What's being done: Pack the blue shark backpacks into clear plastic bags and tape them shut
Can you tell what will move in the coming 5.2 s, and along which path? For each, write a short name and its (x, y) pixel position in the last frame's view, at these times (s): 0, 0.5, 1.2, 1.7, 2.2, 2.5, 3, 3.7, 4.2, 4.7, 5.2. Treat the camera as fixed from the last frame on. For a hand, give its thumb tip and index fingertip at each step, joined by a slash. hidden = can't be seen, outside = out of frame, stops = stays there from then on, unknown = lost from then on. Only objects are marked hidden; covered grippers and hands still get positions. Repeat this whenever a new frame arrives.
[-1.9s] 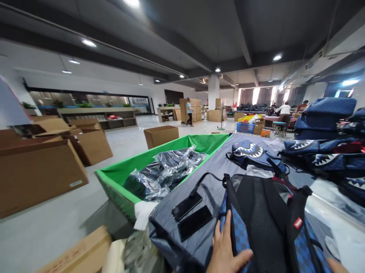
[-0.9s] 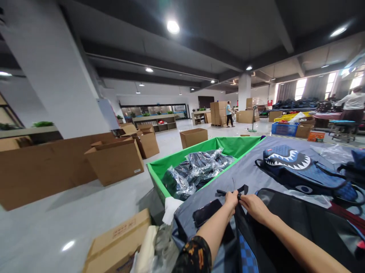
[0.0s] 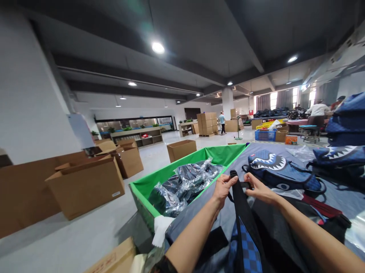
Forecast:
blue checkered shark backpack: (279, 246) (293, 256) (290, 253) (287, 252) (291, 255) (286, 257) (283, 256) outside outside (285, 264) (292, 269)
left hand: (238, 177)/(233, 185) (251, 176)/(251, 182) (315, 230)/(321, 222) (324, 229)/(327, 232) (317, 221)/(306, 212) (311, 224)/(311, 226) unknown

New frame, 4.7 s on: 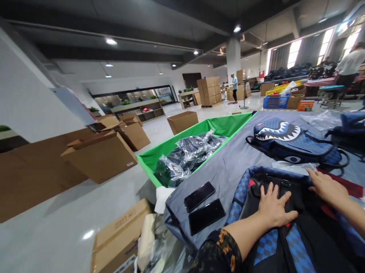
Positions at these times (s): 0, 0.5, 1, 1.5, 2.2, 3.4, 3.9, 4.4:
blue checkered shark backpack: (282, 231) (288, 236) (287, 245) (289, 238) (290, 255) (287, 240) stops
left hand: (300, 213)/(290, 193) (297, 202)/(292, 188) (298, 261)/(288, 254) (287, 269)/(293, 255) outside (284, 218)/(287, 200) (289, 219)/(289, 200) (319, 239)/(308, 209)
right hand: (309, 184)/(301, 175) (307, 190)/(301, 181) (281, 221)/(279, 206) outside (285, 249)/(273, 234) outside unknown

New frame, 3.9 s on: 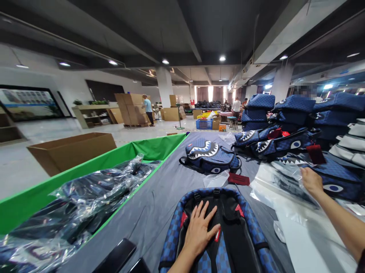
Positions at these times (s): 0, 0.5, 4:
clear plastic bag: (283, 195) (254, 191) (220, 225)
left hand: (218, 225)/(216, 206) (230, 231)/(225, 208) (155, 269)/outside

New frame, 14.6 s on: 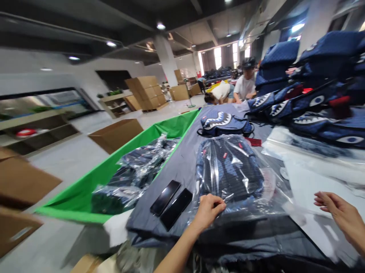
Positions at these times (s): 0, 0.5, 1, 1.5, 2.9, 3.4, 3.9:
clear plastic bag: (234, 180) (230, 179) (227, 178) (230, 179) (235, 180) (227, 181) (228, 184)
strip of clear tape: hidden outside outside (258, 201) hidden hidden hidden
right hand: (315, 195)/(312, 197) outside outside (259, 205)/(272, 207) unknown

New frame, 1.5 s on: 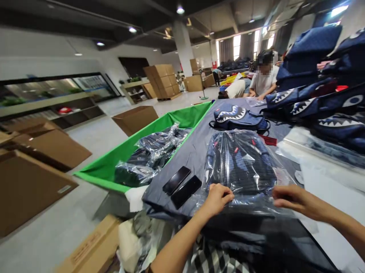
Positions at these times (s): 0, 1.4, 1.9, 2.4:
left hand: (234, 196)/(234, 202) (220, 195)/(219, 197) (220, 196)/(213, 195) (221, 195)/(215, 195)

